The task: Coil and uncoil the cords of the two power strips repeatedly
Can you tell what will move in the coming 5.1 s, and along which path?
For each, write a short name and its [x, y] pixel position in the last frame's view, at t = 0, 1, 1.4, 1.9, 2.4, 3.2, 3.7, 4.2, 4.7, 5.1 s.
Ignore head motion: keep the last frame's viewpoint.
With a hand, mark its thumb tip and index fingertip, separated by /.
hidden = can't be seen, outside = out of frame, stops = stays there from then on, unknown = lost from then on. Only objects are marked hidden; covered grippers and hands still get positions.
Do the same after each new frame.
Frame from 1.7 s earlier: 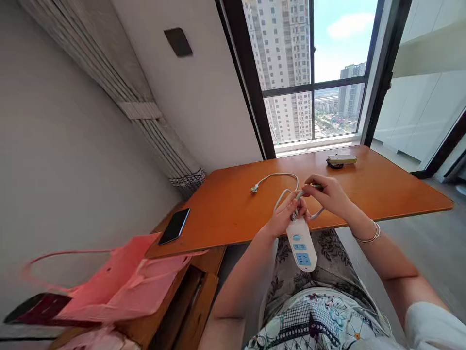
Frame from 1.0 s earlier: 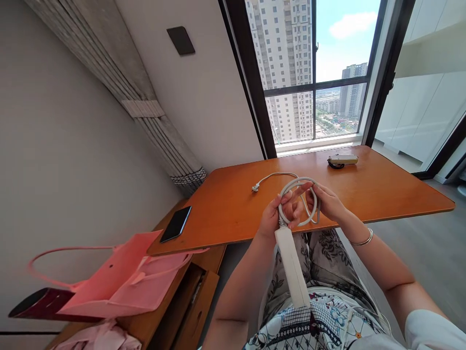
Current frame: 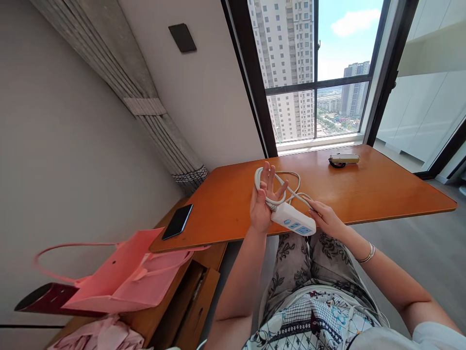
white power strip with blue sockets and grey cord: [293, 220] [289, 239] [288, 239] [294, 243] [293, 259] [297, 250] [298, 253] [297, 252] [291, 232] [293, 234]
right hand: [308, 211]/[298, 198] [297, 224]/[294, 222] [300, 221]/[294, 221] [294, 223]/[289, 188] [303, 226]/[288, 197] [307, 181]/[308, 191] [305, 184]/[307, 194] [299, 215]/[292, 220] [314, 218]/[305, 213] [305, 225]/[306, 224]

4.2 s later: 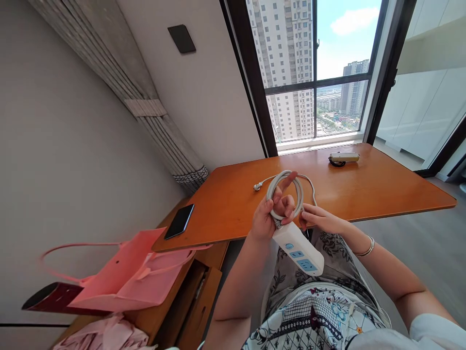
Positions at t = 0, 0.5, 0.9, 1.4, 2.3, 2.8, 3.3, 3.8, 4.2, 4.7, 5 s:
white power strip with blue sockets and grey cord: [299, 249] [292, 230] [295, 231] [300, 257] [298, 266] [301, 266] [287, 244] [288, 225] [299, 244] [298, 272] [289, 265]
left hand: [274, 199]/[276, 206] [269, 192]/[271, 196] [295, 202]/[295, 203] [298, 207]/[305, 219] [292, 214]/[293, 216] [285, 206]/[287, 216] [244, 198]/[254, 204] [267, 198]/[267, 196] [290, 208]/[297, 212] [305, 240]/[305, 230] [277, 214]/[277, 212]
right hand: [301, 213]/[293, 218] [315, 216]/[306, 211] [306, 223]/[308, 222] [291, 231]/[285, 201] [308, 199]/[296, 192] [305, 192]/[295, 196] [315, 201]/[311, 199] [318, 214]/[310, 212] [295, 225]/[289, 220] [301, 212]/[291, 197] [311, 179]/[299, 193]

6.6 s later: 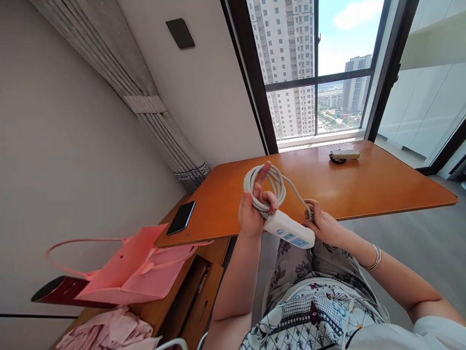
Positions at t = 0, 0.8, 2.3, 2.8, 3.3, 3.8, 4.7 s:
white power strip with blue sockets and grey cord: [290, 230] [294, 233] [302, 234] [310, 213] [310, 192] [306, 201] [306, 198]
left hand: [248, 191]/[258, 200] [296, 205]/[306, 200] [282, 191]/[281, 192] [283, 191]/[279, 193] [290, 199]/[292, 197] [286, 201]/[297, 195] [289, 198]/[299, 192]
right hand: [304, 220]/[299, 202] [304, 226]/[301, 217] [302, 228]/[294, 226] [301, 223]/[302, 201] [312, 190]/[304, 185] [309, 201]/[301, 202] [310, 197]/[310, 194]

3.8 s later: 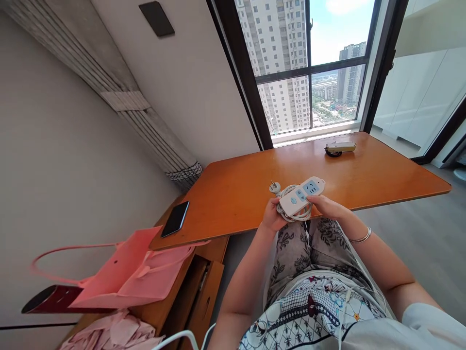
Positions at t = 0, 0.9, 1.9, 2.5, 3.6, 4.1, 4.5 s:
white power strip with blue sockets and grey cord: [301, 196] [302, 193] [313, 184] [312, 187] [311, 191] [310, 193] [313, 190]
left hand: [281, 197]/[293, 190] [285, 194]/[295, 187] [297, 192]/[293, 195] [272, 188]/[288, 203] [289, 186]/[288, 181] [284, 184]/[284, 187] [281, 187]/[284, 186]
right hand: [304, 196]/[297, 197] [306, 192]/[306, 189] [317, 186]/[314, 183] [314, 192]/[310, 187] [314, 194]/[310, 190] [313, 196]/[309, 189] [316, 193]/[314, 187]

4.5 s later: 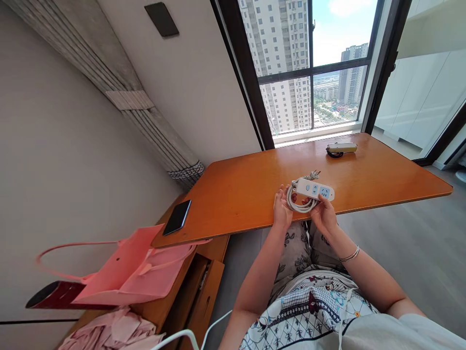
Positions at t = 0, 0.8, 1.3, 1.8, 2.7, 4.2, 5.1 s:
white power strip with blue sockets and grey cord: [315, 191] [319, 187] [365, 164] stops
left hand: [282, 188]/[285, 186] [293, 187]/[296, 190] [293, 194]/[292, 192] [297, 198]/[297, 199] [297, 199]/[298, 200] [303, 202]/[298, 194] [303, 203]/[298, 194]
right hand: [317, 194]/[316, 187] [321, 191]/[321, 187] [365, 164]/[366, 164] unknown

